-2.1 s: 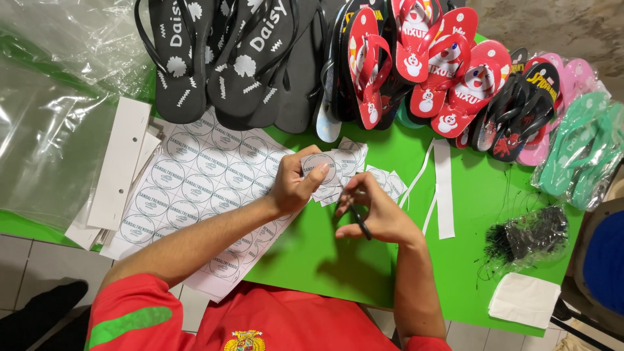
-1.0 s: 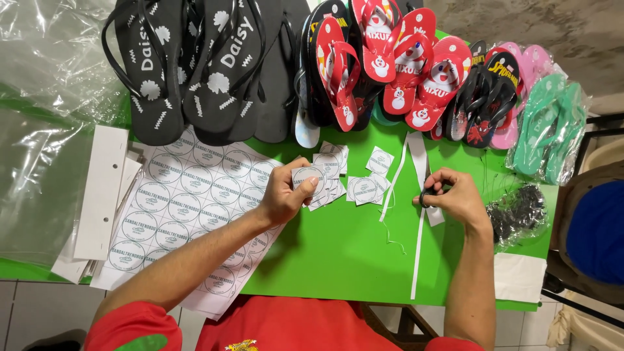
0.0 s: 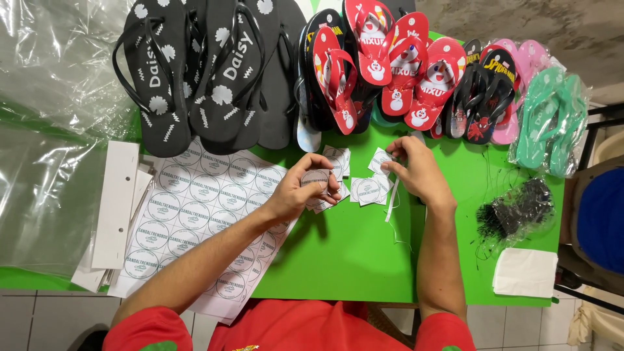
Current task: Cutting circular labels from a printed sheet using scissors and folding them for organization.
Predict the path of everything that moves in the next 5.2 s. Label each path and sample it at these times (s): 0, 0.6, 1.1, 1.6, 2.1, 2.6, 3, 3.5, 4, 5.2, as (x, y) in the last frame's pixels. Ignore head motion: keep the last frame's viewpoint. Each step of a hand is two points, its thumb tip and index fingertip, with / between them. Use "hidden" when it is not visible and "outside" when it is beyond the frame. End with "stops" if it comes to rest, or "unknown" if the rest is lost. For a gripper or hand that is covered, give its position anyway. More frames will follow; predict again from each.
square-cut paper label: (381, 162) (346, 180) hidden hidden hidden hidden hidden hidden hidden hidden
left hand: (325, 182)/(331, 169) (300, 162)/(324, 162) (306, 165)/(326, 159) (306, 156)/(330, 159) (310, 158)/(333, 166) (312, 164)/(341, 176) (306, 157)/(338, 170) (320, 164)/(337, 180) (318, 162)/(336, 179) (324, 169)/(350, 194)
right hand: (384, 167)/(390, 152) (352, 184)/(364, 169) (322, 192)/(336, 190) (360, 195)/(378, 175) (363, 192)/(361, 188) (318, 187)/(322, 175) (316, 192)/(321, 178) (370, 189)/(374, 162) (367, 194)/(372, 174) (344, 170)/(343, 165)

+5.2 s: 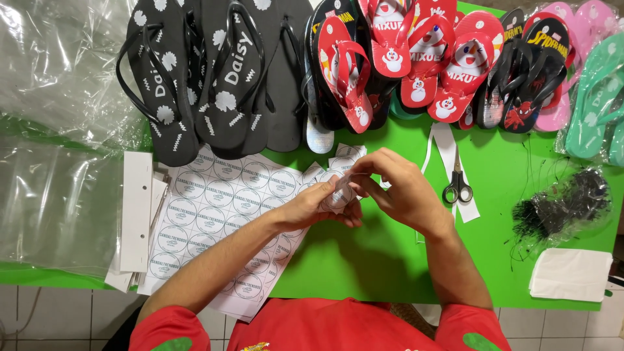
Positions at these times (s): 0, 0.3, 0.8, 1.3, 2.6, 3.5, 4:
left hand: (336, 175)/(366, 200) (333, 176)/(362, 189) (328, 170)/(354, 182) (324, 162)/(354, 177) (325, 163)/(352, 183) (324, 162)/(351, 179) (341, 181)/(356, 198)
right hand: (357, 177)/(355, 173) (354, 187)/(353, 183) (328, 211)/(331, 172) (336, 231)/(334, 168) (360, 203)/(360, 182) (324, 215)/(334, 196) (348, 175)/(349, 157)

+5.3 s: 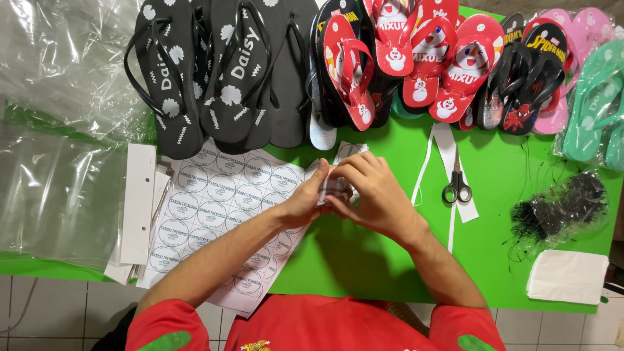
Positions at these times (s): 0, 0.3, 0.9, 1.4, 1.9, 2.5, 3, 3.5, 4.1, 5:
stack of cut paper labels: (333, 188) (329, 193) (320, 180) (315, 178) (320, 183) (331, 192) (323, 182) (306, 180) (320, 181) (318, 179)
left hand: (321, 165)/(349, 179) (322, 154)/(355, 167) (312, 151)/(338, 169) (303, 149)/(329, 165) (314, 154)/(338, 172) (328, 161)/(358, 178) (317, 154)/(337, 170) (302, 154)/(317, 171) (317, 156)/(336, 175) (299, 147)/(341, 158)
right hand: (330, 196)/(333, 178) (326, 207)/(330, 187) (354, 173)/(356, 157) (348, 181)/(354, 172) (370, 185)/(376, 179) (339, 187)/(338, 182) (346, 173)/(341, 156) (338, 205)/(339, 181) (353, 192)/(354, 191) (322, 211)/(335, 185)

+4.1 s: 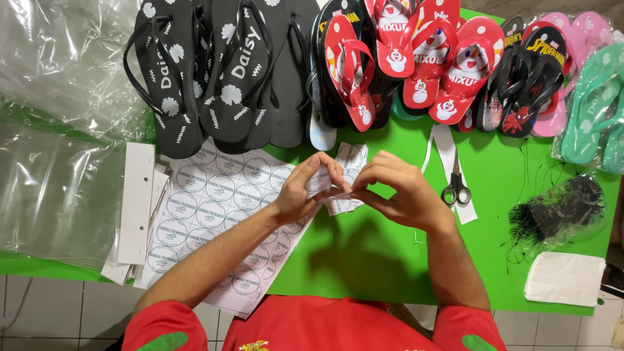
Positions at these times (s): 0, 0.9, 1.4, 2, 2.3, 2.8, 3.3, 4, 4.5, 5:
stack of cut paper labels: (319, 181) (317, 180) (288, 171) (317, 179) (330, 187) (290, 165) (296, 169) (323, 182) (303, 178) (304, 178)
left hand: (316, 156)/(335, 176) (298, 148)/(340, 159) (279, 161)/(298, 154) (315, 157)/(336, 167) (325, 162)/(353, 173) (308, 170)/(304, 144) (309, 159)/(312, 160) (312, 161)/(348, 174) (288, 149)/(318, 174) (289, 149)/(323, 172)
right hand: (352, 192)/(353, 192) (321, 212)/(334, 186) (318, 200)/(316, 180) (336, 196)/(334, 190) (318, 191)/(330, 181) (333, 188)/(325, 167) (333, 188)/(338, 183) (323, 186)/(327, 183) (336, 198)/(335, 180) (342, 202)/(348, 197)

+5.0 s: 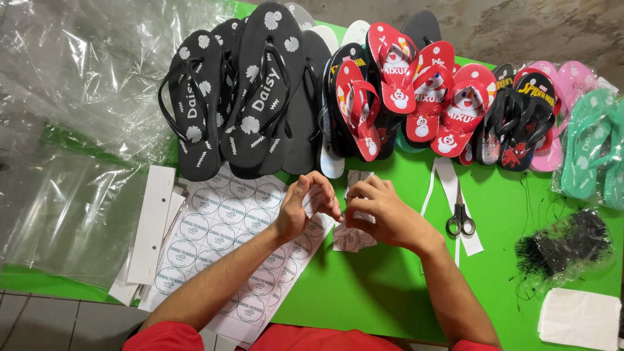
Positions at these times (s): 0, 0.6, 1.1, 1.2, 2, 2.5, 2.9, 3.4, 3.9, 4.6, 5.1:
stack of cut paper labels: (313, 200) (332, 215) (316, 202) (317, 203) (316, 203) (317, 199) (332, 212) (324, 205) (324, 204) (324, 204) (331, 210)
left hand: (301, 173)/(331, 195) (334, 182)/(362, 204) (310, 173)/(341, 189) (319, 183)/(341, 189) (321, 188)/(328, 192) (312, 176)/(331, 191) (330, 185)/(354, 204) (314, 175)/(346, 196) (312, 172)/(348, 198) (314, 173)/(347, 198) (325, 181)/(353, 204)
right hand: (348, 226)/(354, 220) (341, 209)/(338, 207) (346, 243)/(350, 227) (340, 246)/(345, 227) (343, 247)/(341, 224) (349, 235)/(351, 231) (346, 213)/(345, 206) (367, 210)/(365, 204) (347, 240)/(354, 218) (359, 243)/(359, 225) (343, 216)/(344, 209)

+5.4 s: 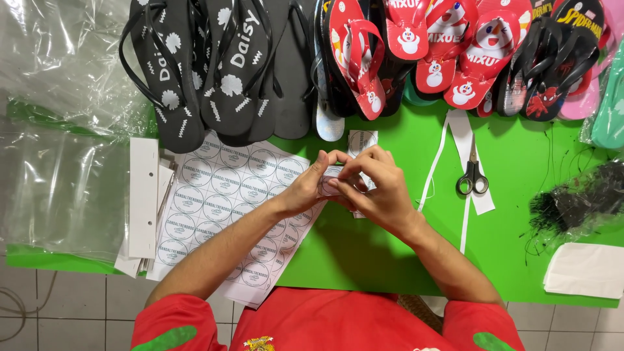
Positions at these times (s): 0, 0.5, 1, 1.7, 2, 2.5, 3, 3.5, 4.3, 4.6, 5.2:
stack of cut paper labels: (331, 181) (329, 176) (325, 176) (325, 172) (334, 173) (326, 168) (317, 163) (322, 167) (333, 176) (325, 169) (320, 167)
left hand: (322, 148)/(358, 169) (317, 147)/(353, 156) (331, 158)/(346, 163) (322, 152)/(341, 158) (311, 154)/(342, 157) (339, 159)/(353, 156) (330, 161)/(337, 157) (313, 144)/(338, 156) (322, 154)/(356, 152) (329, 154)/(352, 148) (321, 148)/(343, 154)
right hand: (335, 178)/(341, 176) (381, 177)/(382, 169) (376, 189)/(384, 177) (359, 188)/(354, 169) (340, 188)/(348, 150) (343, 186)/(350, 139) (380, 193)/(379, 179) (384, 192)/(380, 185) (350, 172)/(352, 171) (360, 169)/(364, 167) (370, 213)/(376, 196)

